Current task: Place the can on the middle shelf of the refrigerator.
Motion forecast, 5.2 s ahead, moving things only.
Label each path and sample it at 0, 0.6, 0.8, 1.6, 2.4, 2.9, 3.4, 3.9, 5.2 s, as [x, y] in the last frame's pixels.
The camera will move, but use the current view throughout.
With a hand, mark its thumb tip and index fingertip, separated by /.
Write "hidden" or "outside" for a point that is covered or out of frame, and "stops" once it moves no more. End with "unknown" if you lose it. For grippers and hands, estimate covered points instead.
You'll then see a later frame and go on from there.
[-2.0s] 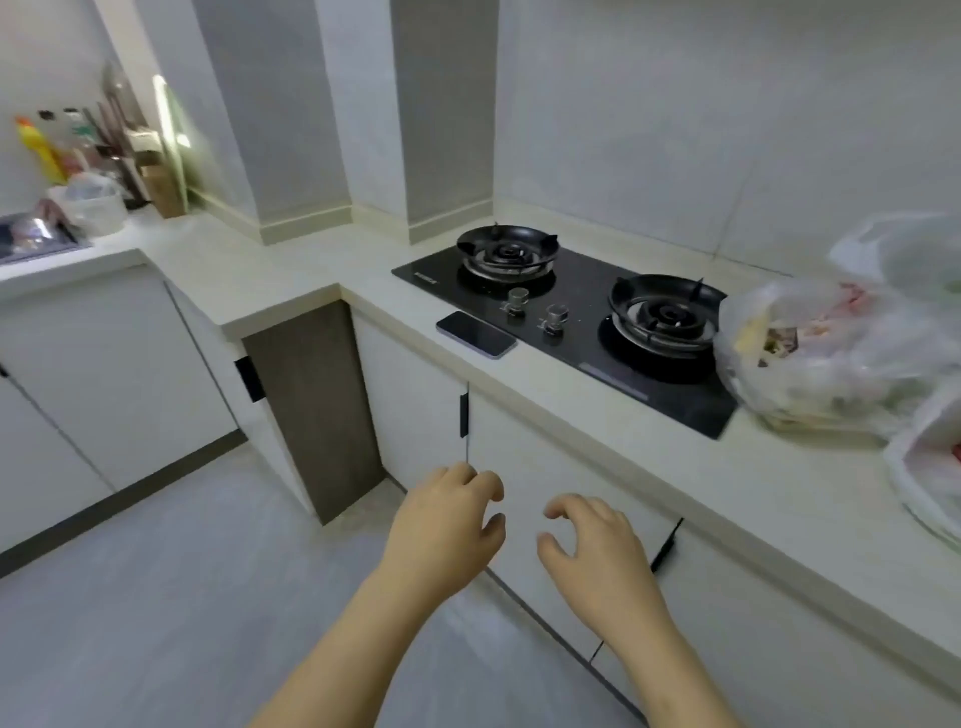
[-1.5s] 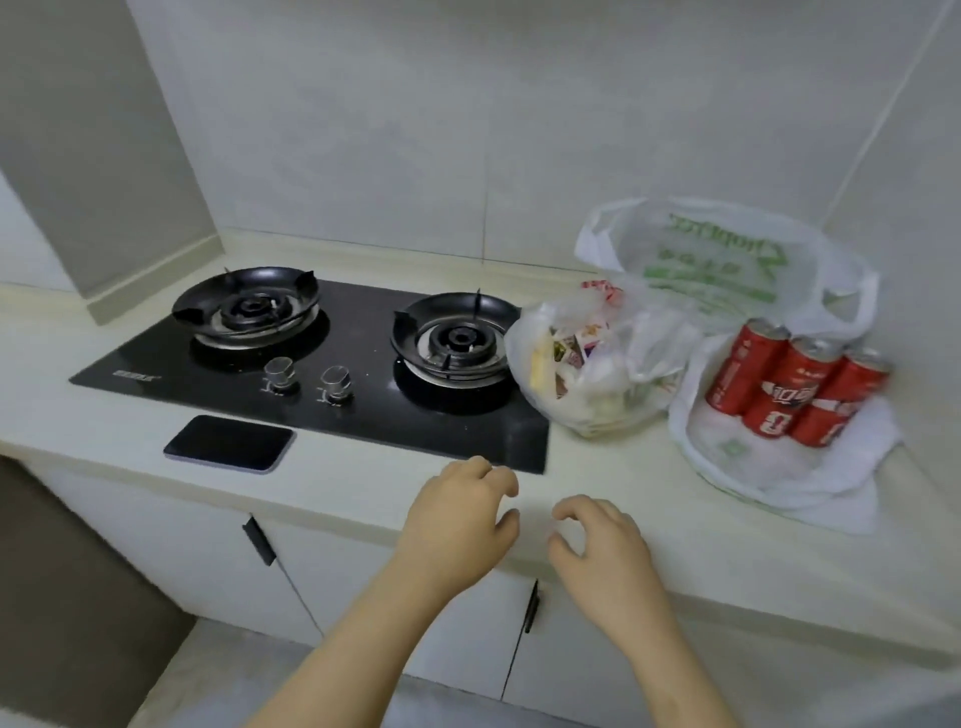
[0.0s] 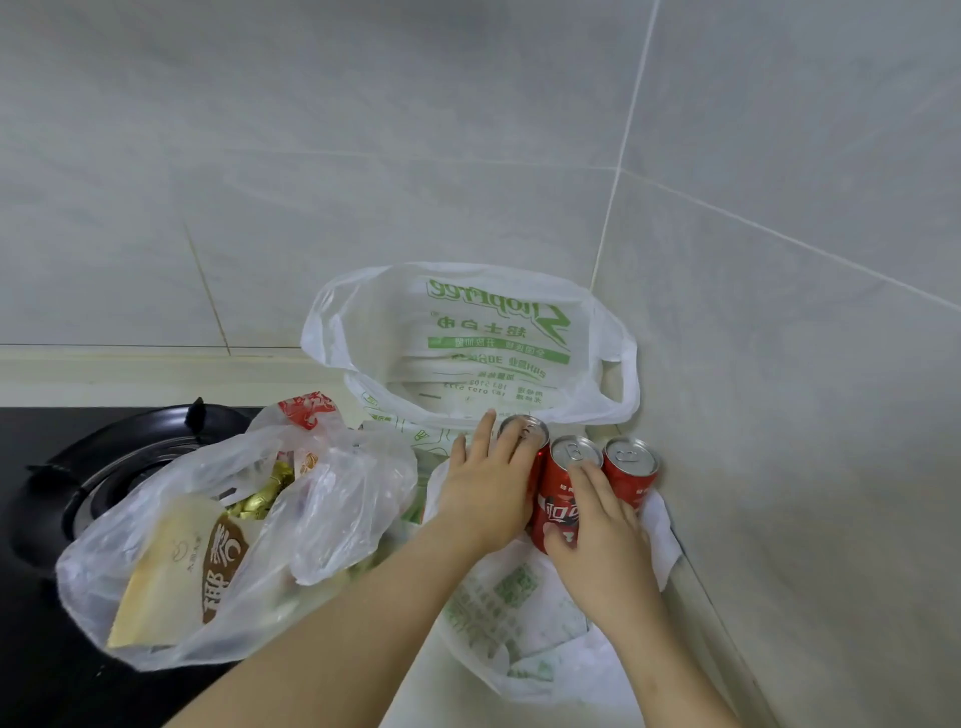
red cola can: [526, 458] [529, 479] [524, 480] [503, 510] [499, 509] [507, 513] [501, 508] [500, 506] outside
red cola can: [565, 492] [565, 492] [565, 492] [562, 501] [552, 510] [575, 528] [574, 560] [575, 556] outside
left hand: [526, 471]/[537, 417] [524, 495]/[524, 459] [532, 485]/[524, 435] [524, 498]/[509, 441] [518, 500]/[504, 441] [523, 520]/[518, 451] [532, 521]/[499, 460] [528, 538]/[495, 488] outside
right hand: [548, 518]/[569, 456] [537, 530]/[568, 451] [538, 532]/[570, 452] [543, 543]/[563, 470] [528, 533]/[552, 469] [550, 537]/[580, 491] [537, 548]/[586, 500] [535, 585]/[571, 528] outside

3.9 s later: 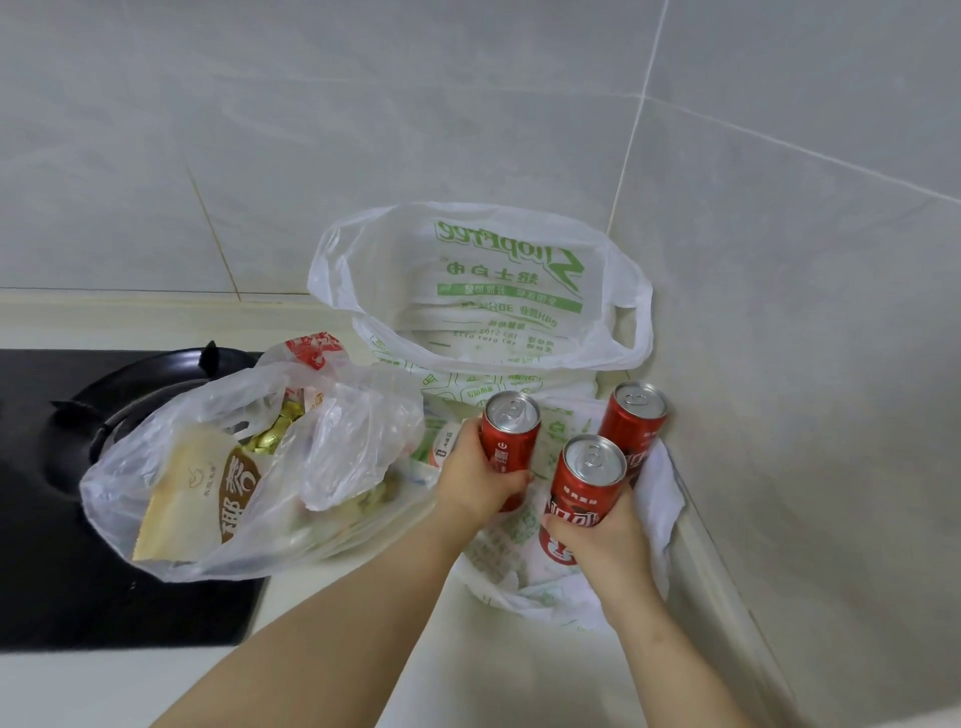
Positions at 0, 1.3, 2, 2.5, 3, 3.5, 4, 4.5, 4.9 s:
red cola can: [508, 450] outside hidden hidden hidden hidden hidden hidden hidden
red cola can: [580, 498] outside hidden hidden hidden hidden hidden hidden hidden
left hand: [533, 478]/[501, 430] outside unknown
right hand: [539, 522]/[577, 470] outside unknown

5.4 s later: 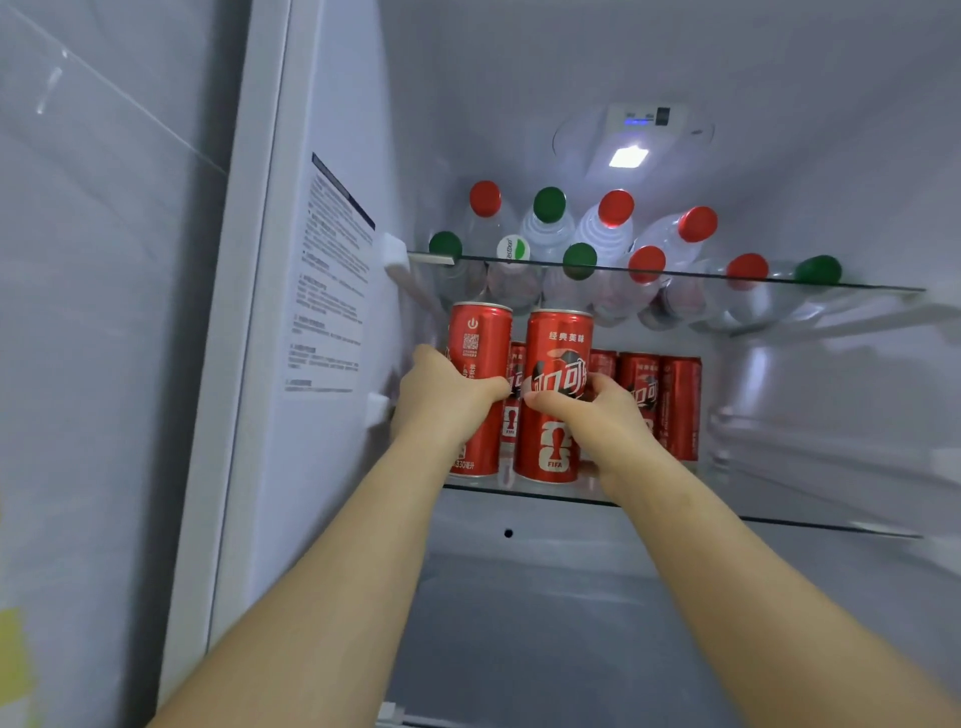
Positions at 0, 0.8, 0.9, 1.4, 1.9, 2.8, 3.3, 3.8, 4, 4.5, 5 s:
red cola can: [554, 395] [539, 396] [538, 397] [524, 396] [520, 393] [520, 394] [519, 394] [505, 392] stops
left hand: [514, 381]/[458, 355] [504, 400]/[456, 366] [504, 402]/[460, 367] [497, 402]/[460, 371] [488, 398]/[459, 374] [459, 381]/[459, 341] [461, 390]/[457, 374] [465, 389]/[466, 371] [466, 391]/[466, 370] [479, 400]/[471, 374] [500, 409]/[493, 392]
right hand: [524, 387]/[549, 368] [519, 412]/[545, 379] [514, 416]/[544, 382] [498, 408]/[538, 382] [496, 408]/[531, 385] [505, 414]/[534, 388] [514, 415]/[524, 407] [498, 421]/[488, 402] [500, 418]/[487, 397] [502, 410]/[504, 390] [536, 406]/[529, 393]

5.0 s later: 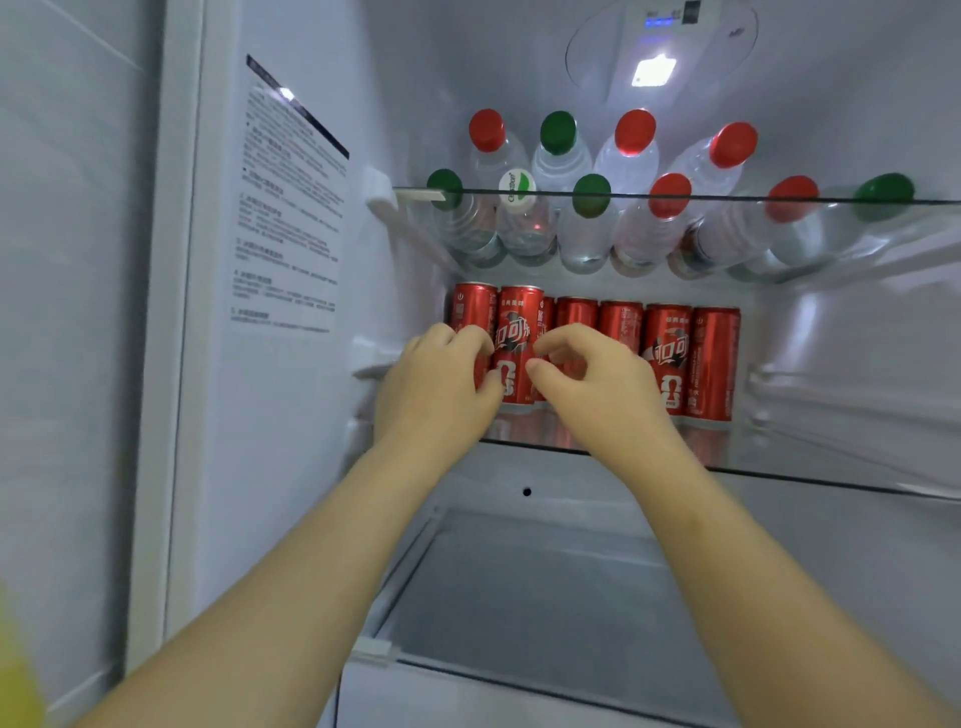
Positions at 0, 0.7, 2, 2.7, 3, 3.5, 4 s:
left hand: [496, 358]/[490, 340] [502, 691]/[494, 641] unknown
right hand: [531, 353]/[525, 340] [545, 696]/[541, 664] unknown

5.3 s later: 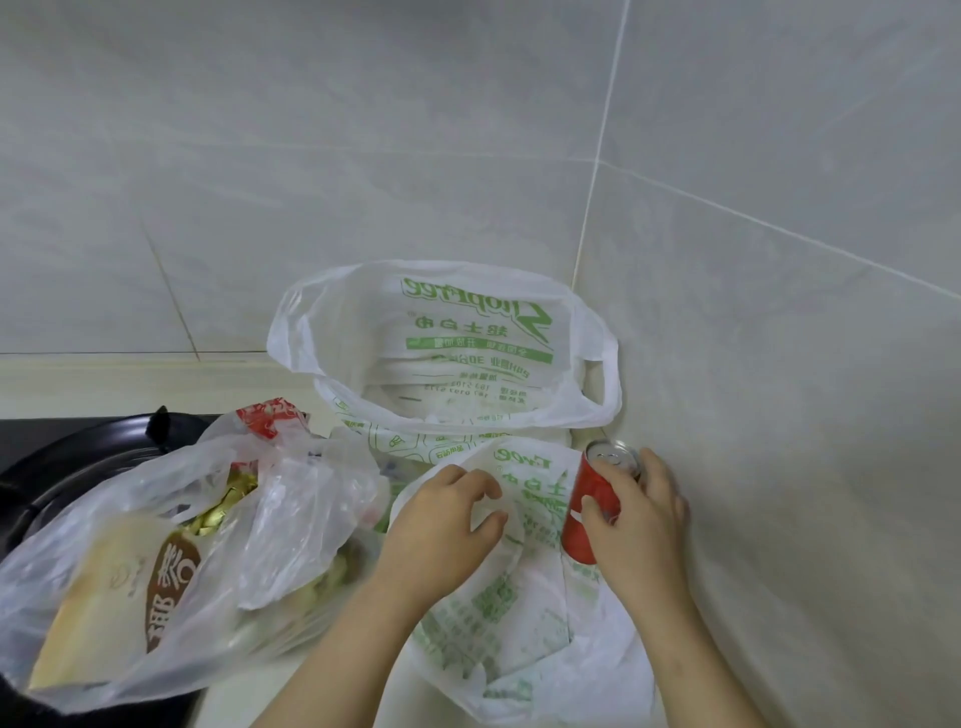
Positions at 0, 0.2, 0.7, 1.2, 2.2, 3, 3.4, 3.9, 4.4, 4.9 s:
red cola can: [598, 501] [589, 504] [588, 515] [585, 476] outside hidden hidden hidden hidden hidden
left hand: [509, 500]/[506, 481] [507, 501]/[503, 483] [505, 499]/[504, 482] [508, 476]/[502, 455] outside unknown
right hand: [591, 504]/[593, 461] [591, 508]/[601, 497] [566, 509]/[591, 448] [592, 460]/[633, 432] [135, 644]/[156, 618] unknown

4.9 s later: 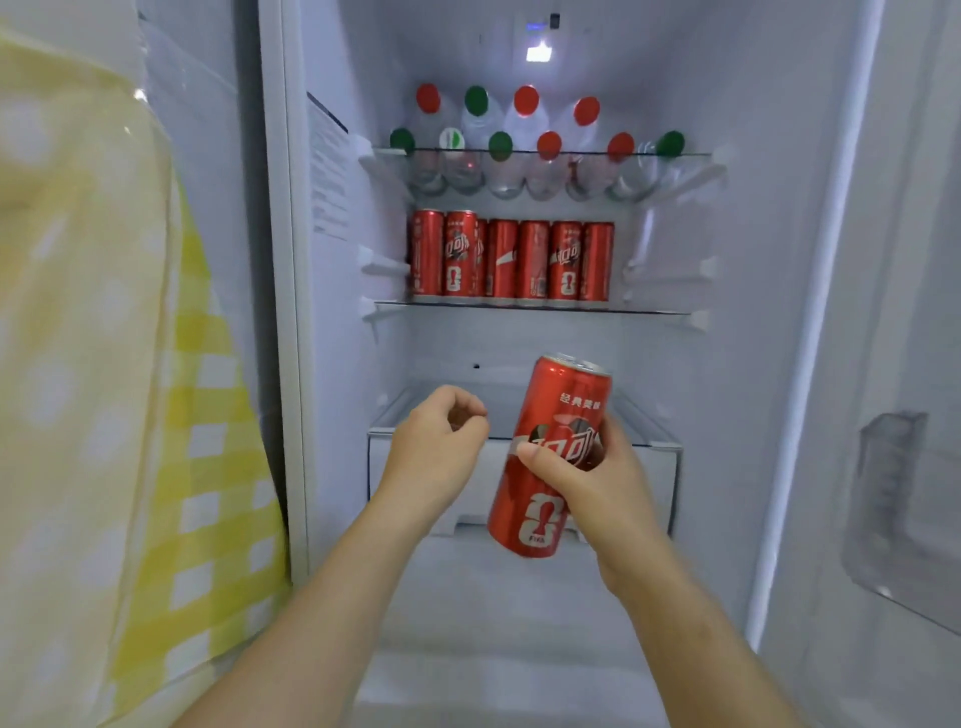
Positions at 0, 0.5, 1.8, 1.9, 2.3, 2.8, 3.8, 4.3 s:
red cola can: [550, 455] [534, 295] [502, 253] [501, 253] [497, 255] [492, 255] stops
left hand: [480, 416]/[491, 415] [498, 277]/[503, 275] [468, 260]/[462, 248] [469, 253]/[463, 238] [469, 272]/[459, 247] [471, 281]/[468, 259] [457, 270]/[452, 260] [470, 280]/[462, 262]
right hand: [514, 444]/[554, 401] [509, 286]/[537, 260] [477, 249]/[509, 241] [480, 248]/[512, 243] [476, 252]/[507, 250] [488, 262]/[507, 244] [484, 265]/[504, 253] [503, 279]/[513, 260]

